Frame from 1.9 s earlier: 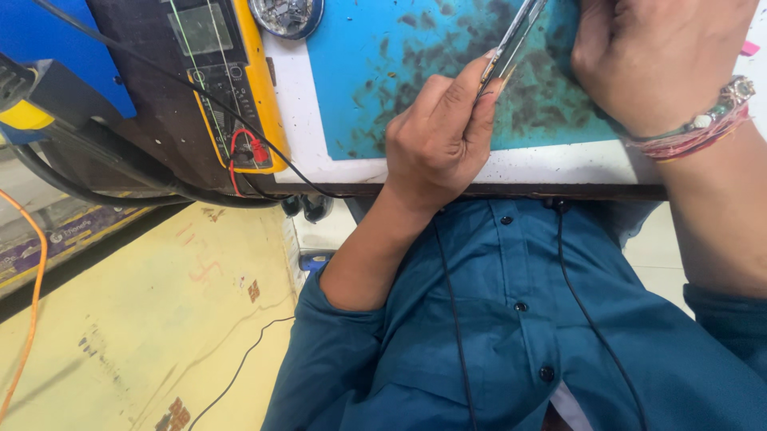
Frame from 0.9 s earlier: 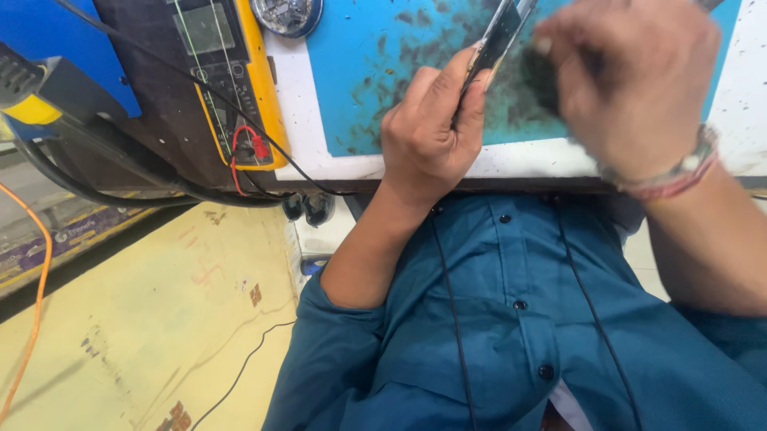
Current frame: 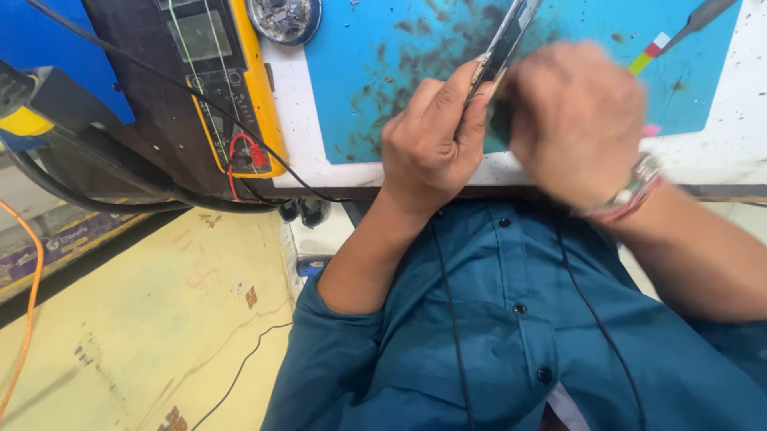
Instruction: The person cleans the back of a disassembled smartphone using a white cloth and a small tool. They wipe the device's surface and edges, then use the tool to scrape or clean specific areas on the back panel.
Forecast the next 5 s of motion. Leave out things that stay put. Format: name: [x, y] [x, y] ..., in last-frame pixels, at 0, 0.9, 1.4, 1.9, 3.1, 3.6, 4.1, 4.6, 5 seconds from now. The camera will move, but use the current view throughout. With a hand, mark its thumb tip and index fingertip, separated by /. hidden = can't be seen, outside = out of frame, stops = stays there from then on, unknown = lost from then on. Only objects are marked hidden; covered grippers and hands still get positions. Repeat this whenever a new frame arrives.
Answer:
disassembled smartphone frame: [499, 50] [495, 52] [497, 48] [499, 50] [495, 54] [471, 70] [442, 50] [449, 52] [413, 63]
pink-handled scraper blade: [647, 128] [572, 52] hidden hidden [610, 112] [577, 61] [583, 50] [663, 98] [548, 75]
left hand: [485, 89]/[478, 56] [482, 91]/[472, 60] [482, 91]/[475, 60] [485, 93]/[478, 59] [473, 93]/[463, 67] [474, 67]/[482, 17] [405, 29]/outside [362, 91]/[459, 33] [339, 130]/[418, 25]
right hand: [535, 83]/[519, 70] [580, 80]/[578, 66] unknown

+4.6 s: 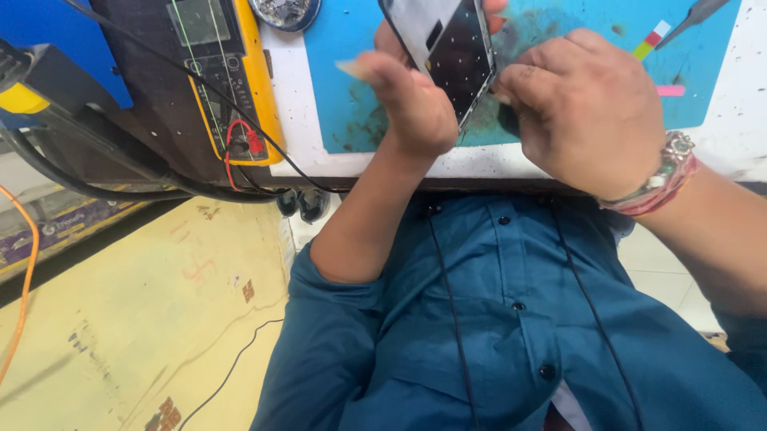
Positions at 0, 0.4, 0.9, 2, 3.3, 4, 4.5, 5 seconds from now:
disassembled smartphone frame: [448, 42] [412, 53] [418, 51] [422, 62] [551, 45] [550, 58] [556, 55] [557, 56]
pink-handled scraper blade: [662, 91] [547, 67] [675, 77] [590, 51] outside [726, 54] [636, 74] [625, 100]
left hand: [359, 80]/[459, 22] [336, 120]/[417, 14] [347, 129]/[427, 16] [363, 184]/outside [628, 70]/[635, 50] [487, 120]/[443, 28] [484, 120]/[465, 17] [476, 111]/[466, 15]
right hand: [521, 97]/[508, 90] [534, 72]/[527, 68] [520, 67]/[517, 57] [562, 50]/[561, 46] outside [496, 86]/[499, 79] [486, 84]/[481, 79] [486, 92]/[479, 81]

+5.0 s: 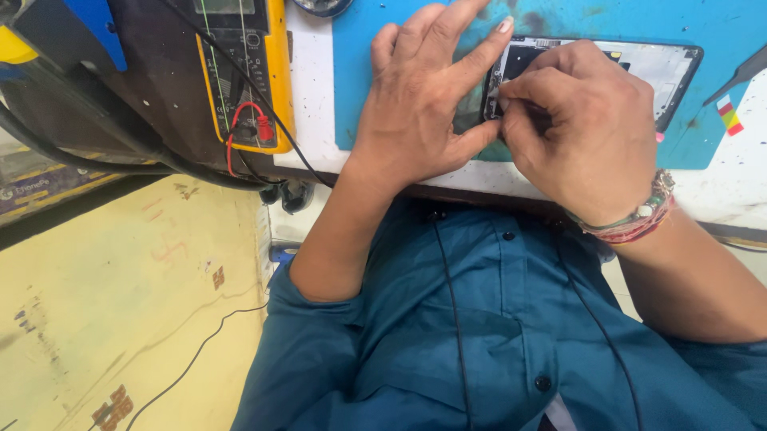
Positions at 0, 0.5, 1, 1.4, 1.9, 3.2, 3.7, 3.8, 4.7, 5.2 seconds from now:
disassembled smartphone frame: [590, 81] [595, 84] [596, 83] [598, 86] [600, 70] [593, 55] [596, 44] [594, 48] [595, 53] [595, 54]
pink-handled scraper blade: [657, 135] [664, 134] [663, 132] [673, 100] [680, 122] [624, 91] [690, 80] [686, 80] [697, 85] [685, 85]
left hand: [498, 124]/[507, 27] [499, 126]/[510, 29] [503, 128]/[513, 28] [504, 132]/[513, 30] [512, 132]/[518, 45] [519, 106]/outside [508, 98]/[516, 14] [507, 91]/[514, 34] [513, 106]/outside [508, 106]/outside
right hand: [516, 108]/[512, 96] [519, 108]/[514, 99] [518, 110]/[512, 111] [532, 129]/[509, 121] [525, 98]/[524, 91] [595, 78]/[592, 75] [533, 62]/[530, 59] [527, 66]/[530, 66] [545, 66]/[541, 59] [535, 62]/[531, 55]

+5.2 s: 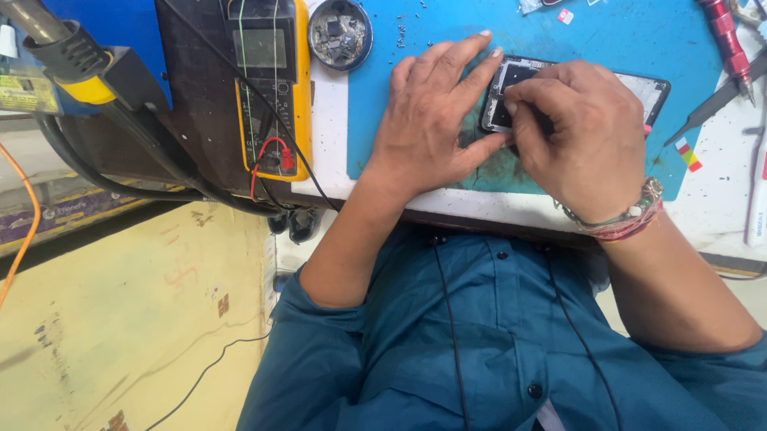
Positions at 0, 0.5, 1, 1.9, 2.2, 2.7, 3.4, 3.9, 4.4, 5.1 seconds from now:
disassembled smartphone frame: [573, 101] [575, 101] [574, 102] [576, 108] stops
pink-handled scraper blade: [646, 128] [645, 128] [646, 127] [635, 123] [631, 81] [637, 135] [658, 123] [656, 128] [653, 133] [662, 120]
left hand: [500, 142]/[495, 53] [498, 143]/[498, 54] [497, 144]/[497, 55] [495, 142]/[498, 56] [502, 141]/[500, 59] [496, 144]/[503, 59] [508, 149]/[504, 60] [506, 149]/[500, 61] [510, 150]/[499, 73] [511, 154]/[498, 75]
right hand: [521, 107]/[516, 101] [521, 111]/[517, 107] [522, 112]/[517, 107] [512, 139]/[493, 124] [522, 147]/[500, 130] [509, 137]/[498, 123] [545, 87]/[531, 79] [538, 91]/[535, 88] [541, 82]/[532, 73] [536, 92]/[526, 87]

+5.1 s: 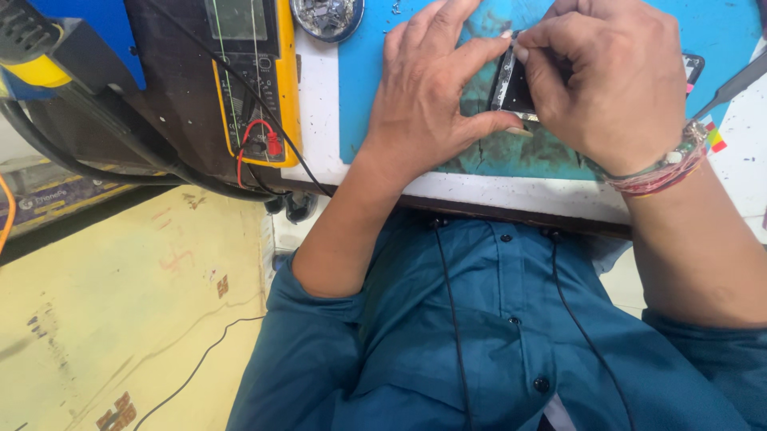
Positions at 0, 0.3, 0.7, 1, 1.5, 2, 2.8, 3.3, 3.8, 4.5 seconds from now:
disassembled smartphone frame: [594, 78] [593, 78] [588, 79] [596, 78] [584, 79] [593, 77] [572, 82] [535, 103] stops
pink-handled scraper blade: [687, 87] [689, 82] [689, 95] [688, 105] [678, 93] [674, 91] hidden hidden hidden [487, 93]
left hand: [515, 129]/[503, 40] [515, 130]/[502, 40] [513, 128]/[499, 40] [519, 127]/[503, 60] [511, 121]/[508, 73] [506, 117]/[506, 74] [508, 124]/[503, 81] [516, 131]/[489, 96] [471, 97]/[453, 82] [445, 87]/[440, 82]
right hand: [545, 59]/[534, 53] [543, 64]/[535, 58] [550, 57]/[541, 48] [568, 63]/[554, 51] [567, 62]/[556, 56] [555, 72]/[541, 60] [623, 32]/[614, 18] outside outside [477, 106]/[466, 64]

